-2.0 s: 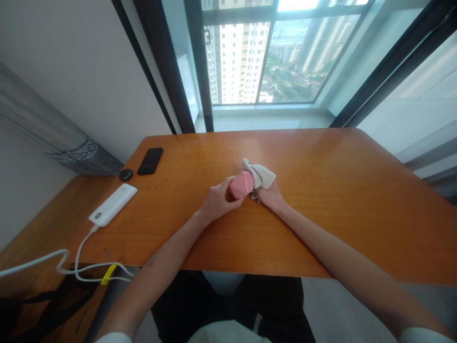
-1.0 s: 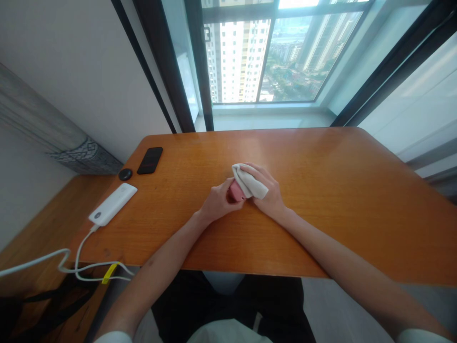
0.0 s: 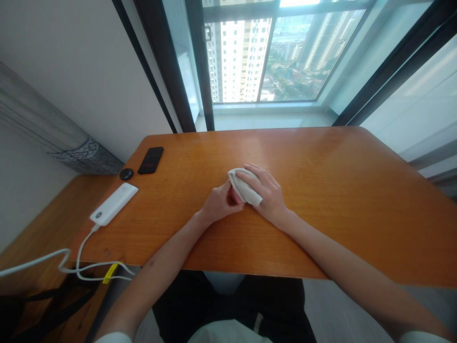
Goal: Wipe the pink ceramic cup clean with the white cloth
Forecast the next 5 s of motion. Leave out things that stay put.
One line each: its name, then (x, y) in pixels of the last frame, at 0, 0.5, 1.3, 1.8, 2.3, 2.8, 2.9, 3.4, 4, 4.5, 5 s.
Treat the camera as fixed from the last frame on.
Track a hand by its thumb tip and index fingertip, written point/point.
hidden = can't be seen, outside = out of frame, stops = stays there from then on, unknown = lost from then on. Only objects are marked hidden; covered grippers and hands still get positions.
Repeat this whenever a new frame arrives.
pink ceramic cup: (236, 193) (243, 185) (238, 188) (233, 182) (228, 175) (232, 179) (231, 179) (235, 177) stops
white cloth: (245, 187) (261, 176) (250, 182) (249, 182) (248, 182) (248, 182) (247, 182) (247, 196) (241, 215) stops
left hand: (243, 203)/(237, 191) (242, 199)/(239, 180) (242, 199)/(238, 184) unknown
right hand: (243, 191)/(236, 174) (250, 182)/(246, 167) (246, 186)/(240, 169) unknown

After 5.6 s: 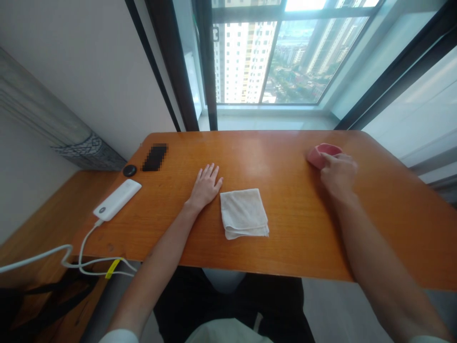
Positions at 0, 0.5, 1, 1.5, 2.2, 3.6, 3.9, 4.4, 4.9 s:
pink ceramic cup: (325, 155) (355, 157) stops
white cloth: (244, 213) (240, 214) (338, 184) (349, 187) (372, 194) stops
left hand: (221, 179)/(218, 167) (221, 179)/(218, 167) (221, 179)/(218, 167) (222, 179)/(218, 167) (221, 179)/(218, 167) outside/(278, 335) (266, 317)/(264, 311) (274, 288)/(274, 270) outside
right hand: (326, 164)/(320, 156) (236, 211)/(232, 189) (312, 172)/(324, 164) unknown

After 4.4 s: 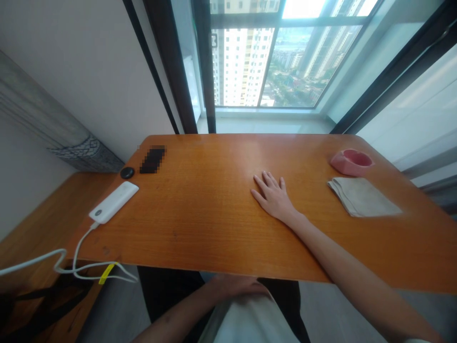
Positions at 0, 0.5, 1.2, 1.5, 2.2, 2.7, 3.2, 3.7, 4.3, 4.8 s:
pink ceramic cup: (351, 163) (351, 163) (353, 159) (335, 161) (246, 179) stops
white cloth: (363, 197) (363, 197) (363, 197) (363, 197) (363, 197) (293, 212) (243, 224) stops
left hand: (270, 290)/(271, 273) outside (218, 167)/(219, 160) (218, 170)/(217, 163) unknown
right hand: (253, 190)/(255, 176) (254, 189)/(254, 177) (335, 167)/(351, 155) (320, 167)/(328, 159) (286, 172)/(284, 156) (280, 207)/(283, 188) (229, 223)/(222, 201) (282, 169)/(286, 160) (281, 170)/(283, 161) (290, 169)/(287, 154)

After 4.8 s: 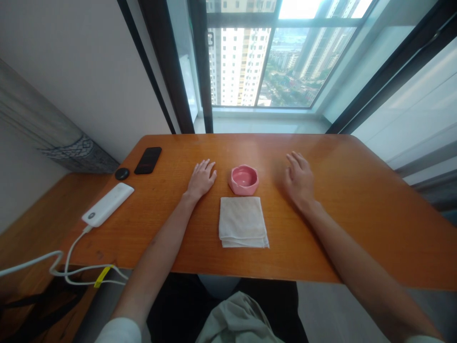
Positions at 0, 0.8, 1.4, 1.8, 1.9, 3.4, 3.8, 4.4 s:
pink ceramic cup: (244, 180) (244, 180) (243, 178) (243, 176) (243, 176) (245, 194) stops
white cloth: (243, 222) (279, 192) (242, 180) (240, 187) (239, 188) hidden (258, 197) (258, 196)
left hand: (215, 172)/(215, 164) (215, 172)/(215, 164) (215, 172)/(215, 164) (215, 172)/(216, 164) (215, 171)/(217, 163) (247, 221)/(251, 180) (249, 215)/(250, 183) (241, 219)/(248, 181)
right hand: (288, 170)/(285, 155) (288, 178)/(282, 192) (243, 198)/(236, 168) (242, 192)/(238, 189) (242, 193)/(239, 190) unknown

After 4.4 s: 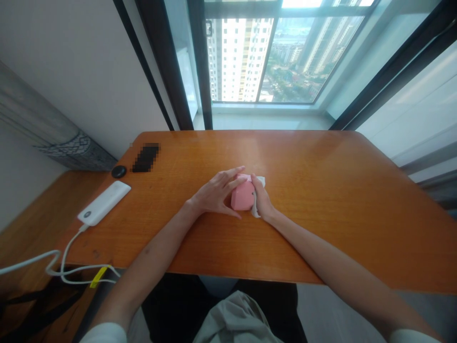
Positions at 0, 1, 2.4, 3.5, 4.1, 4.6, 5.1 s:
left hand: (240, 218)/(247, 179) (245, 207)/(243, 176) (243, 220)/(249, 180) (246, 207)/(244, 177) (246, 217)/(248, 178) (247, 211)/(244, 171) (246, 216)/(247, 177)
right hand: (252, 173)/(239, 185) (250, 177)/(239, 187) (250, 176)/(238, 183) (245, 181)/(239, 187) (248, 179)/(240, 185) (248, 177)/(239, 185) (248, 175)/(243, 185)

